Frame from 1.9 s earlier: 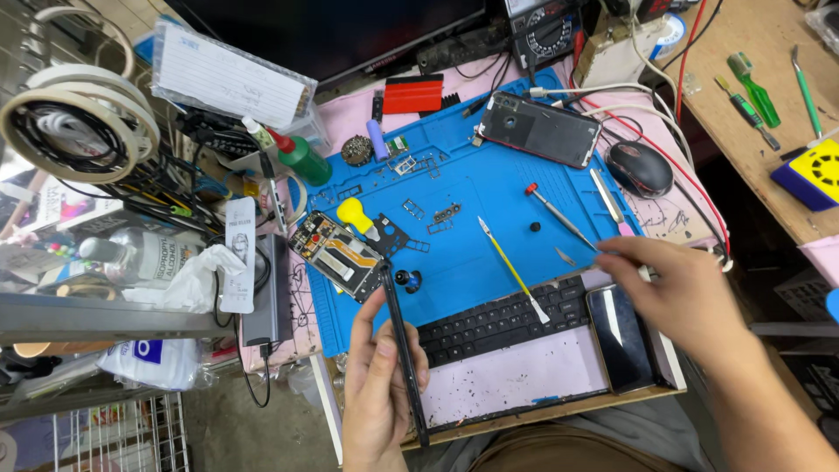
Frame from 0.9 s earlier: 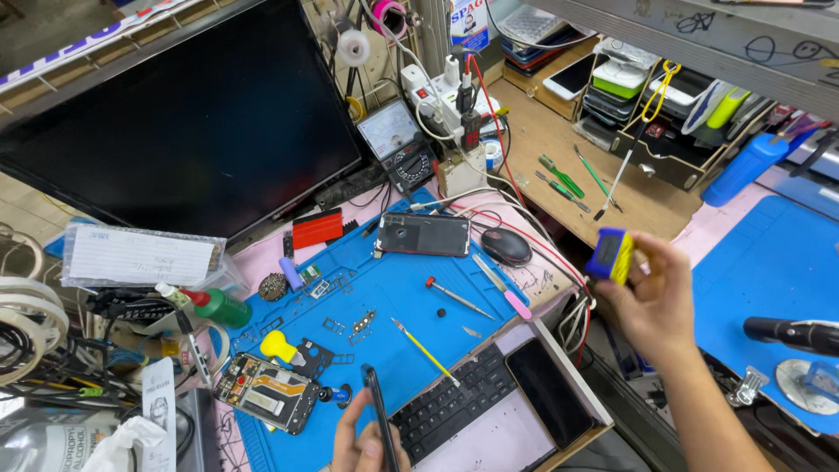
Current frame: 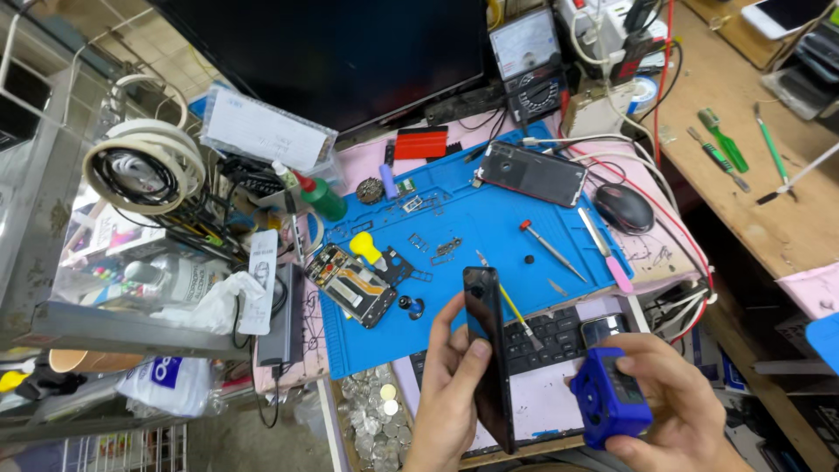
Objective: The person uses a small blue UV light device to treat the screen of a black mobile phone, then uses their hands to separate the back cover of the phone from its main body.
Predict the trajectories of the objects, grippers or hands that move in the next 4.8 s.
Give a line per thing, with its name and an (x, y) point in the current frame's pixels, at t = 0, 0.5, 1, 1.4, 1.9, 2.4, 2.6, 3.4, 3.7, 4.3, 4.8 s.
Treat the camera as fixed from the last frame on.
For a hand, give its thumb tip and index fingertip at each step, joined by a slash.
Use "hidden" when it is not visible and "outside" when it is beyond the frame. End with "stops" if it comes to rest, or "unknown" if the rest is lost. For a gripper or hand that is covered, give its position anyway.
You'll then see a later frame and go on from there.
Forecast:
blue and yellow UV light: (611, 397) (568, 391) (564, 391) (563, 393) (562, 392) (558, 390) (557, 388) (557, 388) (558, 389) stops
left hand: (483, 344)/(469, 298) (503, 358)/(465, 300) (507, 361)/(460, 301) (508, 363)/(461, 303) (505, 361)/(459, 303) (504, 363)/(457, 302) (505, 363)/(454, 303) (506, 365)/(454, 306) (506, 365)/(454, 306) (503, 365)/(451, 306) (507, 365)/(461, 306)
right hand: (611, 443)/(624, 360) (578, 444)/(583, 352) (583, 443)/(573, 350) (582, 443)/(572, 348) (580, 444)/(569, 348) (574, 441)/(568, 348) (574, 434)/(566, 345) (572, 434)/(566, 346) (573, 434)/(565, 346) (574, 439)/(566, 350) (573, 433)/(559, 346)

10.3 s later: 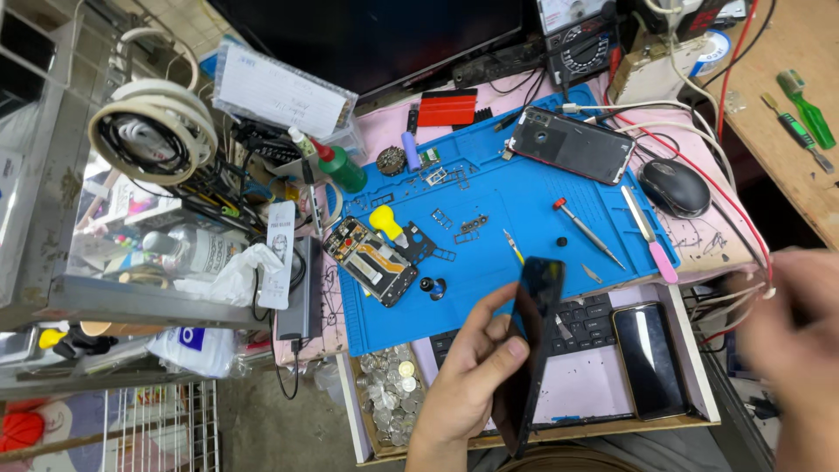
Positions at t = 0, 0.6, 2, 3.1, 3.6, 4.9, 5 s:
black mobile phone: (531, 354) (564, 368) (571, 375) (546, 343) (525, 351) (522, 357) (522, 357)
left hand: (521, 344)/(519, 291) (553, 362)/(553, 306) (563, 377)/(563, 314) (546, 382)/(473, 274) (546, 378)/(467, 278) (547, 385)/(460, 286) (546, 385)/(461, 289)

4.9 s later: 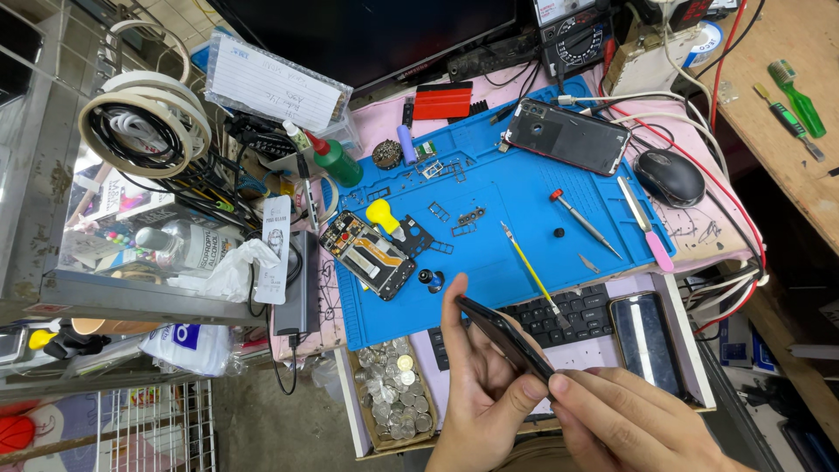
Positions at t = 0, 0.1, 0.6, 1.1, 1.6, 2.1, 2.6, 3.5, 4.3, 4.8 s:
black mobile phone: (518, 349) (518, 349) (519, 354) (519, 356) (520, 357) (522, 356) (525, 354) (526, 356) (505, 365) (505, 335)
left hand: (544, 376)/(455, 279) (542, 375)/(455, 282) (546, 382)/(461, 282) (548, 382)/(461, 284) (548, 380)/(462, 285) (548, 380)/(462, 283) (547, 375)/(467, 278) (552, 380)/(469, 282) (467, 366)/(485, 270) (480, 309)/(471, 266)
right hand: (557, 403)/(561, 372) (558, 405)/(560, 372) (559, 400)/(572, 378) (561, 397)/(568, 379) (561, 398)/(572, 376) (564, 395)/(573, 374) (564, 394)/(571, 368) (565, 389)/(568, 364) (560, 387)/(524, 369) (555, 411)/(538, 362)

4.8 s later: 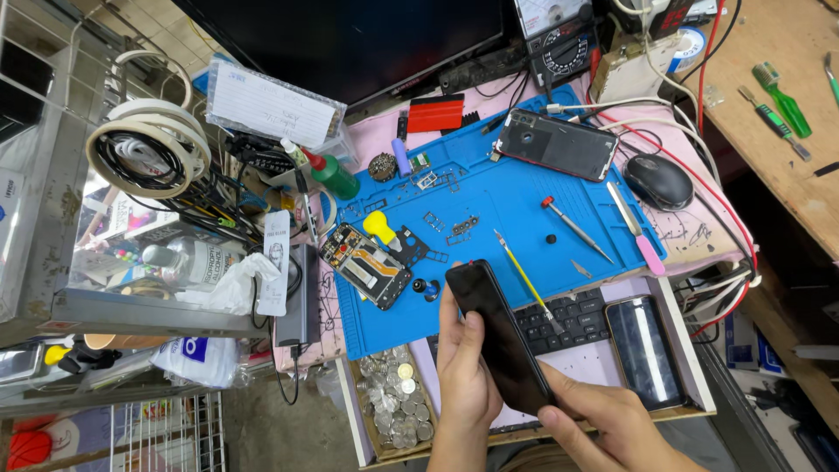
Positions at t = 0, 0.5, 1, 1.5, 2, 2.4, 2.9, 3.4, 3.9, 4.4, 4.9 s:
black mobile phone: (499, 338) (515, 356) (516, 357) (499, 348) (495, 344) (497, 346) (514, 360) (521, 363) (503, 354) (472, 329) (493, 344)
left hand: (473, 313)/(464, 271) (488, 321)/(474, 273) (494, 327)/(477, 276) (475, 316)/(456, 272) (471, 315)/(450, 272) (473, 318)/(450, 272) (494, 331)/(470, 281) (506, 336)/(481, 285) (488, 326)/(462, 281) (440, 294)/(424, 262) (471, 309)/(448, 272)
right hand: (552, 413)/(534, 365) (553, 351)/(538, 333) (550, 350)/(543, 343) (546, 377)/(532, 356) (548, 386)/(532, 360) (546, 386)/(534, 357) (548, 349)/(536, 297) (556, 341)/(537, 297) (540, 345)/(522, 295) (536, 395)/(516, 357) (528, 373)/(516, 305)

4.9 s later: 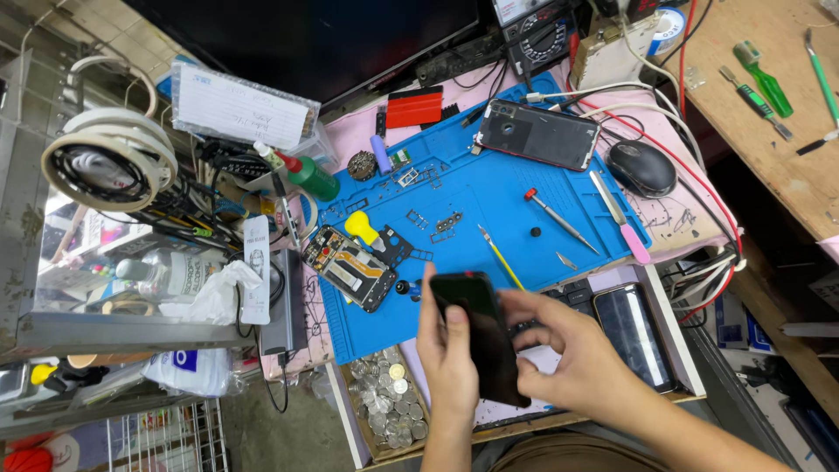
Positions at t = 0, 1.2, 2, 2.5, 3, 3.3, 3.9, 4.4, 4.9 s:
black mobile phone: (481, 337) (482, 312) (498, 285) (498, 285) (456, 289) (455, 292) (449, 296) (452, 321) (456, 330)
black phone back cover: hidden hidden (516, 289) (518, 286) (508, 286) (517, 280) (535, 275) (585, 286) (595, 315)
left hand: (456, 303)/(433, 266) (465, 278)/(443, 249) (526, 301)/(482, 250) (515, 303)/(482, 254) (454, 294)/(452, 258) (443, 299)/(451, 259) (438, 294)/(452, 263) (451, 318)/(449, 287) (457, 327)/(457, 295)
right hand: (518, 364)/(502, 296) (517, 354)/(491, 298) (517, 353)/(504, 273) (514, 348)/(506, 270) (535, 338)/(512, 272) (548, 334)/(521, 269) (575, 332)/(541, 259) (619, 299)/(586, 271) (630, 315)/(586, 290)

